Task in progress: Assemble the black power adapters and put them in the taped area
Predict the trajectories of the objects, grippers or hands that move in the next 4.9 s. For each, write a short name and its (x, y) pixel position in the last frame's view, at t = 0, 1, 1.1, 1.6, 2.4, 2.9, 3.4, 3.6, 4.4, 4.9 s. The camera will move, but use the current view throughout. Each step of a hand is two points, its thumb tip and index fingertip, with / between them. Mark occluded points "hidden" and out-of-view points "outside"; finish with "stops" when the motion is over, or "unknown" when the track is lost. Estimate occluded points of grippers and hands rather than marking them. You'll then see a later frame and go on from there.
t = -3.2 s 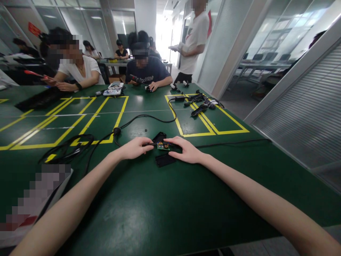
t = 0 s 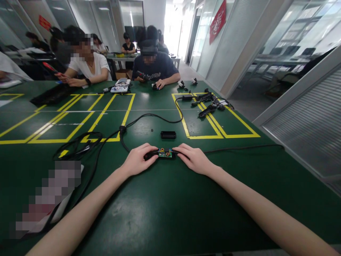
green circuit board with black power cords: (165, 153) (166, 157) (165, 158) stops
black adapter top cover: (168, 134) (168, 134) (168, 134) (168, 134) (168, 134) (167, 136) (167, 150) (168, 150) (167, 151) (167, 153)
black adapter bottom shell: (166, 156) (166, 160) (166, 161) (168, 160) stops
left hand: (156, 158)/(157, 153) (153, 158)/(156, 158) (153, 159)/(157, 158) (155, 160)/(160, 157) (160, 167)/(159, 158) (162, 165)/(159, 158) (160, 167)/(161, 145) (160, 166)/(161, 145) (160, 165)/(162, 147) (160, 166)/(163, 148)
right hand: (176, 156)/(170, 151) (175, 160)/(170, 159) (175, 162)/(170, 160) (176, 161)/(172, 160) (179, 151)/(174, 146) (167, 144)/(166, 136) (168, 153)/(166, 151) (168, 153)/(166, 152) (167, 155)/(166, 153) (169, 158)/(165, 153)

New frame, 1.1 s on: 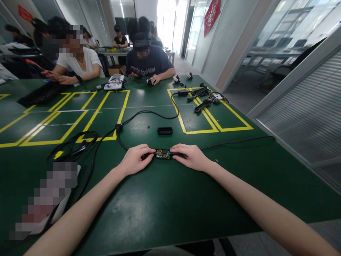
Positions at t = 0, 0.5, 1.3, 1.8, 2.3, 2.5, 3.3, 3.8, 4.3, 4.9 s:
black adapter top cover: (165, 131) (165, 131) (165, 131) (164, 132) (164, 146) (165, 146) (164, 147) (164, 149) (164, 151) (164, 153)
left hand: (151, 155)/(154, 155) (153, 156)/(157, 153) (158, 163)/(157, 154) (159, 161)/(157, 154) (158, 163)/(158, 142) (158, 162)/(158, 141) (158, 161)/(159, 143) (158, 162)/(160, 145) (158, 162)/(159, 146) (157, 161)/(160, 148)
right hand: (172, 158)/(167, 156) (173, 156)/(169, 155) (176, 147)/(171, 142) (164, 140)/(162, 132) (165, 149)/(163, 147) (165, 149)/(163, 148) (165, 151)/(163, 149) (166, 153)/(163, 149) (167, 159)/(163, 151) (168, 164)/(164, 154)

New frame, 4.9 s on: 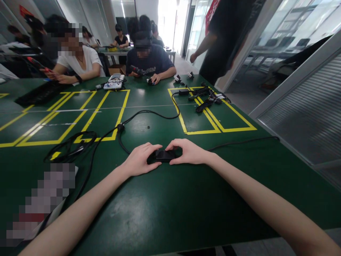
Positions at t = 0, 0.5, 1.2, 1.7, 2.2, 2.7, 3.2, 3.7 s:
left hand: (158, 163)/(160, 150) (159, 160)/(158, 153) (159, 159)/(159, 152) (160, 160)/(162, 151) (160, 161)/(161, 153) (161, 162)/(161, 153) (162, 165)/(163, 149) (161, 155)/(162, 152)
right hand: (169, 166)/(165, 155) (169, 164)/(165, 154) (163, 159)/(161, 152) (161, 161)/(162, 153) (162, 162)/(162, 154) (164, 162)/(164, 155) stops

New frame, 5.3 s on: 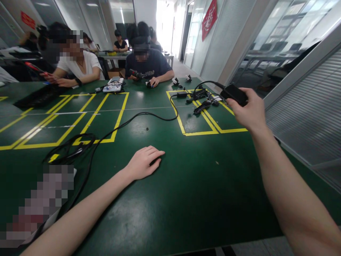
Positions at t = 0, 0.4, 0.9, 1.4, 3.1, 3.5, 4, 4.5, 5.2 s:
green circuit board with black power cords: hidden hidden hidden (231, 126) (226, 126) (180, 144) (170, 160) (173, 158) (167, 154)
black adapter top cover: (234, 95) (254, 99) (236, 118) (238, 119) hidden hidden (157, 167) (157, 156) (161, 143)
black adapter bottom shell: (233, 100) (253, 103) (235, 122) (233, 130) (220, 131) (179, 153) (165, 175) stops
left hand: (158, 160)/(164, 156) (158, 160)/(163, 157) (158, 160)/(163, 158) (158, 160)/(163, 159) (158, 160)/(160, 162) (159, 160)/(164, 154) (162, 174)/(164, 161) (163, 167)/(157, 153) (157, 157)/(158, 148)
right hand: (226, 103)/(231, 95) (244, 106)/(251, 101) (230, 122)/(234, 120) (233, 122)/(236, 123) (217, 129)/(222, 131) (177, 151)/(177, 146) (169, 168)/(165, 163) (170, 168)/(167, 160) (162, 163)/(160, 150)

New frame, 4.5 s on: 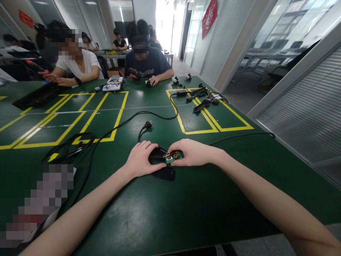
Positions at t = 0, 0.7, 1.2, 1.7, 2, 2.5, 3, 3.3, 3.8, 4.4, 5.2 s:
green circuit board with black power cords: (173, 156) (167, 152) (166, 154) (166, 152) (164, 150) (165, 150) (164, 150) (165, 151) (164, 149) (165, 158) (165, 153)
black adapter top cover: (157, 154) (161, 141) stops
black adapter bottom shell: (165, 173) (165, 173) (167, 167) (167, 162) (166, 161) (166, 161) (166, 161) (166, 161) (166, 161) (166, 161) (165, 156)
left hand: (163, 166)/(157, 152) (157, 156)/(158, 147) (156, 155)/(158, 148) (155, 153)/(157, 149) (156, 152)/(157, 149) (154, 152)/(156, 146) (154, 152)/(155, 145) (154, 152)/(156, 145) (155, 151)/(153, 151) (151, 158)/(149, 161) (153, 154)/(154, 155)
right hand: (170, 166)/(167, 159) (162, 161)/(160, 149) (164, 166)/(160, 149) (163, 159)/(161, 149) (163, 157)/(161, 148) (160, 160)/(161, 148) (162, 158)/(161, 147) (161, 159)/(160, 146) (174, 148)/(176, 148) (177, 153)/(181, 159) (178, 149)/(176, 152)

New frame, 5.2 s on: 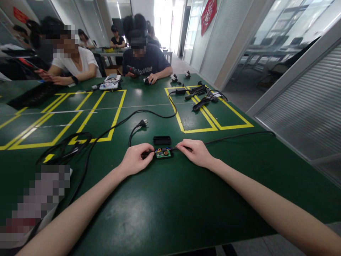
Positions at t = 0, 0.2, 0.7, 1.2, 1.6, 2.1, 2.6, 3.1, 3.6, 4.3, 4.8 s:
left hand: (151, 154)/(152, 155) (152, 155)/(153, 155) (152, 155)/(151, 160) (151, 156)/(153, 159) (151, 157)/(153, 160) (150, 154)/(154, 150) (155, 159)/(156, 147) (155, 159)/(157, 148) (154, 159)/(156, 139) (155, 159)/(156, 141) (154, 160)/(156, 143)
right hand: (176, 148)/(174, 152) (174, 152)/(171, 152) (172, 161)/(169, 152) (172, 159)/(168, 155) (173, 156)/(168, 155) (173, 152)/(164, 148) (171, 151)/(164, 146) (170, 147)/(166, 136) (170, 148)/(166, 140) (171, 147)/(168, 141) (170, 148)/(168, 146)

